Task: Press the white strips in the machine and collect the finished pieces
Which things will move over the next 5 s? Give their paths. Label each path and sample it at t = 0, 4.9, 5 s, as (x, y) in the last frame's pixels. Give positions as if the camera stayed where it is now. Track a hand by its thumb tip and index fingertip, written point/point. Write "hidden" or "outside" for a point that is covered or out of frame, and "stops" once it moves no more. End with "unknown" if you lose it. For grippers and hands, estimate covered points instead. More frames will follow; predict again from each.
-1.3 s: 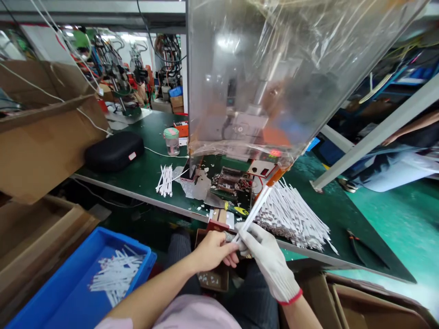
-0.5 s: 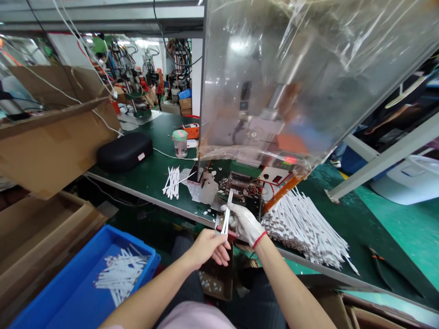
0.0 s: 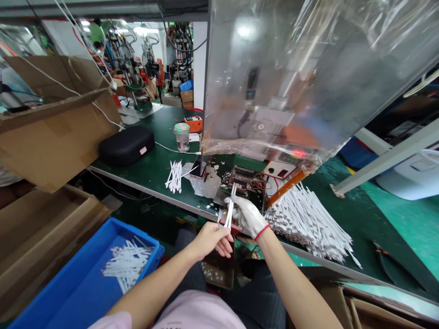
left hand: (234, 228)/(231, 241) (217, 252)/(211, 260) (217, 252)/(211, 260)

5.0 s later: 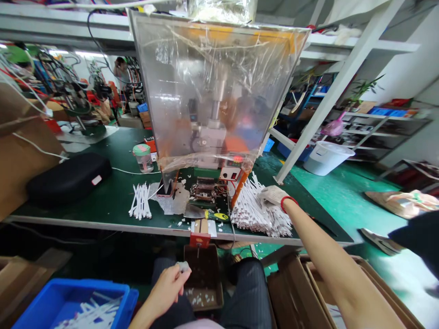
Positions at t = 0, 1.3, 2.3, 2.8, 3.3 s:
pair of white strips: hidden (209, 214) (199, 217) (199, 217) (200, 222)
left hand: (192, 267)/(190, 279) (209, 244)/(213, 247) (203, 234)/(206, 252) (203, 234)/(207, 250) (202, 227)/(209, 247)

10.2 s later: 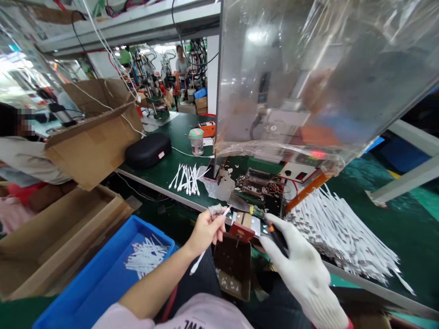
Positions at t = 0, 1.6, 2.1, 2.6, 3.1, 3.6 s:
pair of white strips: hidden hidden hidden (375, 219) (281, 226) (268, 222)
black and orange cutting pliers: (276, 236) hidden hidden outside stops
right hand: (267, 234)/(268, 217) (380, 236)/(369, 234) (382, 224)/(379, 229) (359, 223)/(357, 228) (275, 227)/(272, 236) (263, 224)/(261, 234)

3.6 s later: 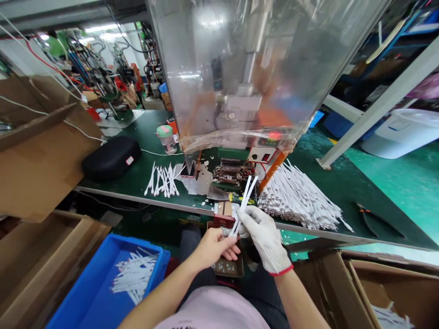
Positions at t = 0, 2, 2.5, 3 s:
pair of white strips: (243, 207) (224, 201) (223, 204) (225, 206)
left hand: (241, 238)/(236, 246) (229, 221)/(231, 234) (228, 214)/(233, 232) (227, 213)/(234, 232)
right hand: (238, 210)/(239, 219) (221, 195)/(222, 200) (222, 184)/(222, 188) (221, 183)/(221, 186)

